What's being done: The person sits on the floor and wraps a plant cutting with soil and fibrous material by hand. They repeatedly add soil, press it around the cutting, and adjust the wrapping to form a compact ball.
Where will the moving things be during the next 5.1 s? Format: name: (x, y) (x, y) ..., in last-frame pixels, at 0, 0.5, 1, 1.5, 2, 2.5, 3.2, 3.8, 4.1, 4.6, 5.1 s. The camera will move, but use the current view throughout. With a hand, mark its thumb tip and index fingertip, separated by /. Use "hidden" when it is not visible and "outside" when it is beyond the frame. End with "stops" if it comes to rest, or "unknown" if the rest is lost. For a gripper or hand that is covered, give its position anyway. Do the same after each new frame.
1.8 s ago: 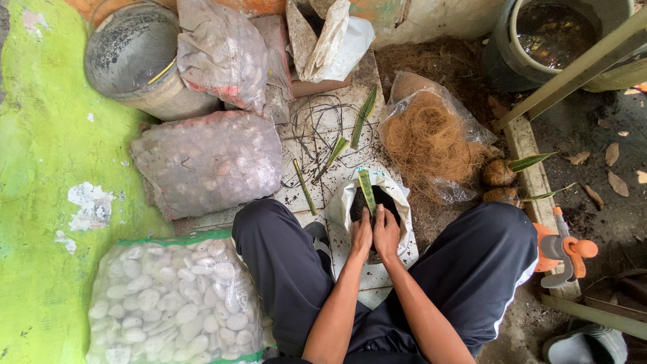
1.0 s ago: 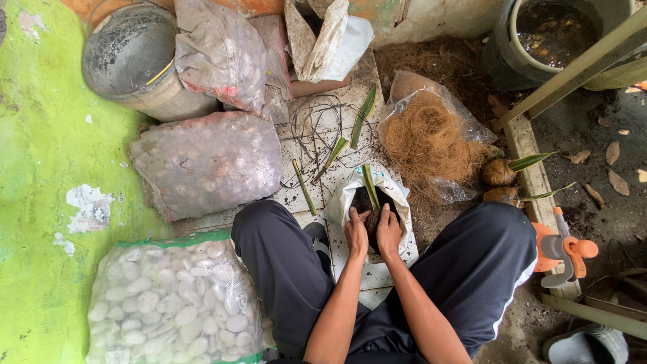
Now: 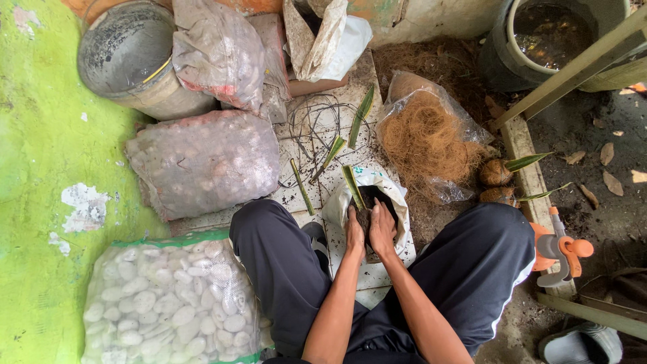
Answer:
left hand: (349, 203)/(361, 203) (352, 202)/(366, 209) (348, 202)/(364, 204) (347, 200)/(371, 202) (345, 200)/(367, 198) (364, 203)/(380, 204) (369, 208)/(375, 208) (367, 205)/(373, 204) (367, 207)/(374, 206) (359, 202)/(374, 207) (361, 206)/(374, 209)
right hand: (376, 204)/(375, 193) (379, 198)/(380, 200) (372, 201)/(379, 205) (375, 203)/(373, 204) (369, 204)/(362, 207) (380, 200)/(381, 188) (386, 202)/(379, 200) (385, 202)/(374, 202) (385, 203)/(374, 204) (383, 205)/(375, 210) (382, 204)/(376, 213)

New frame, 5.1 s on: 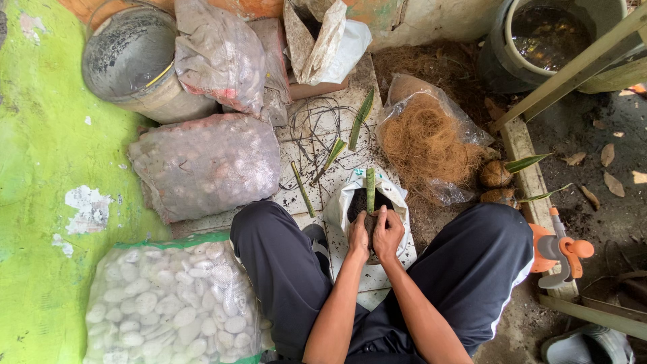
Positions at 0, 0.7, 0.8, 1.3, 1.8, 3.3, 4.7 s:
snake plant cutting with soil ball: (371, 218) (373, 216) (372, 216) (373, 218) (374, 219) (376, 219) (386, 220)
left hand: (362, 208)/(374, 211) (373, 208)/(377, 209) (373, 209)/(378, 210) (368, 203)/(377, 201) (362, 204)/(365, 196) (381, 212)/(381, 207) (401, 240)/(392, 209)
right hand: (382, 206)/(376, 215) (388, 206)/(381, 206) (389, 206)/(382, 204) (379, 199)/(374, 194) (370, 206)/(366, 210) (389, 201)/(376, 206) (396, 203)/(393, 200)

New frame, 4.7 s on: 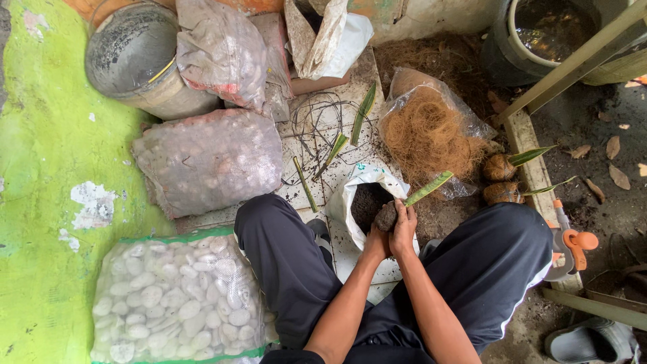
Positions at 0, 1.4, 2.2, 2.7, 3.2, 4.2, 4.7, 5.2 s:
snake plant cutting with soil ball: (389, 214) (386, 215) (377, 219) (379, 217) (381, 216) (374, 219) (380, 216) (389, 214)
left hand: (404, 234)/(395, 204) (369, 207)/(384, 198) (360, 206)/(379, 199) (357, 203)/(376, 199) (355, 201)/(372, 197) (356, 206)/(373, 202) (366, 205)/(381, 202) (365, 200)/(382, 194)
right hand: (399, 197)/(396, 194) (389, 199)/(392, 198) (374, 208)/(380, 205) (377, 207)/(381, 205) (388, 202)/(390, 201) (380, 204)/(381, 207) (384, 204)/(380, 207) (405, 195)/(396, 199)

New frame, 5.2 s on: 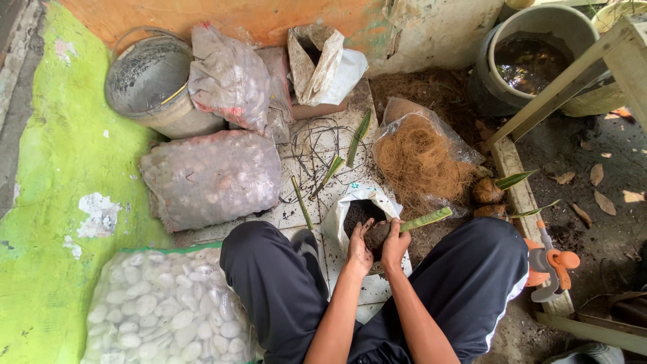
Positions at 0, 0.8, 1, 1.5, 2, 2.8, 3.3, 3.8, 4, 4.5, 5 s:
snake plant cutting with soil ball: (382, 235) (381, 237) (385, 236) (394, 240) (402, 199) (382, 229) (389, 224) (386, 220) (386, 220) (382, 223) (380, 228)
left hand: (359, 220)/(375, 215) (354, 220)/(372, 214) (356, 216)/(376, 211) (368, 219)/(382, 214) (382, 203)/(384, 178) (383, 235)/(390, 223) (396, 236)/(403, 217) (383, 231)/(389, 211) (378, 227)/(386, 209) (384, 240)/(392, 223) (383, 236)/(393, 227)
right hand: (396, 216)/(388, 220) (393, 218)/(383, 220) (399, 216)/(391, 220) (407, 222)/(402, 226) (408, 176)/(403, 179) (390, 219)/(380, 220) (401, 208)/(393, 208) (395, 204)/(384, 204) (394, 202)/(384, 202) (389, 205)/(381, 207) (388, 214)/(377, 215)

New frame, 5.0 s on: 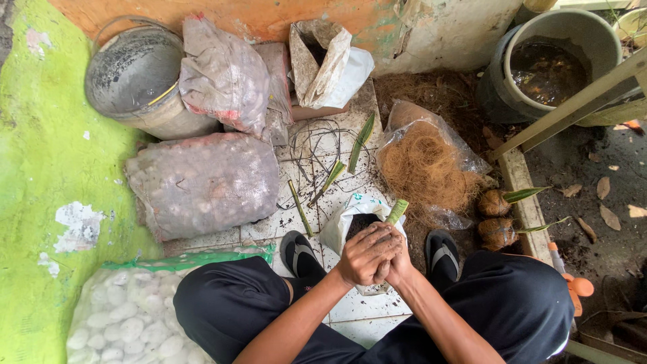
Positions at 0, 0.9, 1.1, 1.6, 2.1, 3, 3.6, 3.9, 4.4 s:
snake plant cutting with soil ball: (383, 243) (383, 243) (377, 245) (365, 249) (367, 248) (368, 235) (377, 227) (388, 237) (400, 232)
left hand: (389, 256)/(399, 246) (347, 218)/(363, 217) (348, 221)/(370, 224) (344, 221)/(375, 227) (357, 218)/(396, 227) (375, 225)/(382, 229) (371, 217)/(376, 217) (359, 213)/(377, 221) (357, 225)/(363, 225)
right hand: (391, 225)/(379, 226) (390, 220)/(386, 224) (383, 221)/(377, 229) (369, 225)/(352, 225) (379, 225)/(373, 220) (378, 198)/(374, 196) (383, 213)/(376, 213) (389, 211)/(383, 218) (412, 205)/(405, 213)

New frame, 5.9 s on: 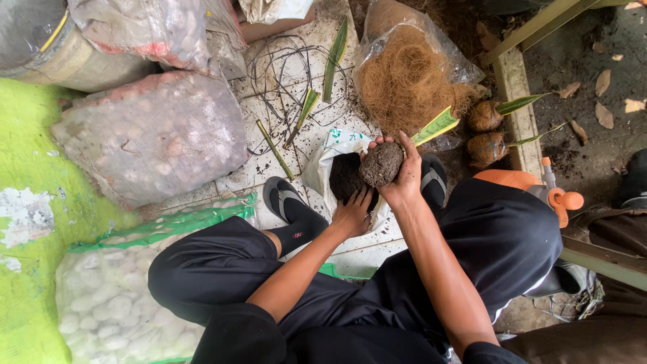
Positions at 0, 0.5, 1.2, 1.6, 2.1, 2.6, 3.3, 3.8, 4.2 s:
snake plant cutting with soil ball: (384, 163) (380, 163) (362, 156) (367, 146) (379, 161) (379, 165) (375, 166) (371, 163) (371, 161)
left hand: (369, 220)/(369, 188) (368, 210)/(366, 183) (377, 201)/(372, 183) (378, 178)/(374, 161) (374, 189)/(367, 177) (366, 174)/(367, 166) (359, 164)/(361, 152) (356, 158)/(361, 167) (343, 159)/(355, 169)
right hand: (401, 133)/(392, 141) (394, 134)/(386, 141) (372, 128)/(365, 135) (374, 117)/(368, 125) (388, 134)/(384, 141) (390, 137)/(385, 144) (385, 137)/(379, 144) (381, 134)/(375, 142) (381, 133)/(376, 142)

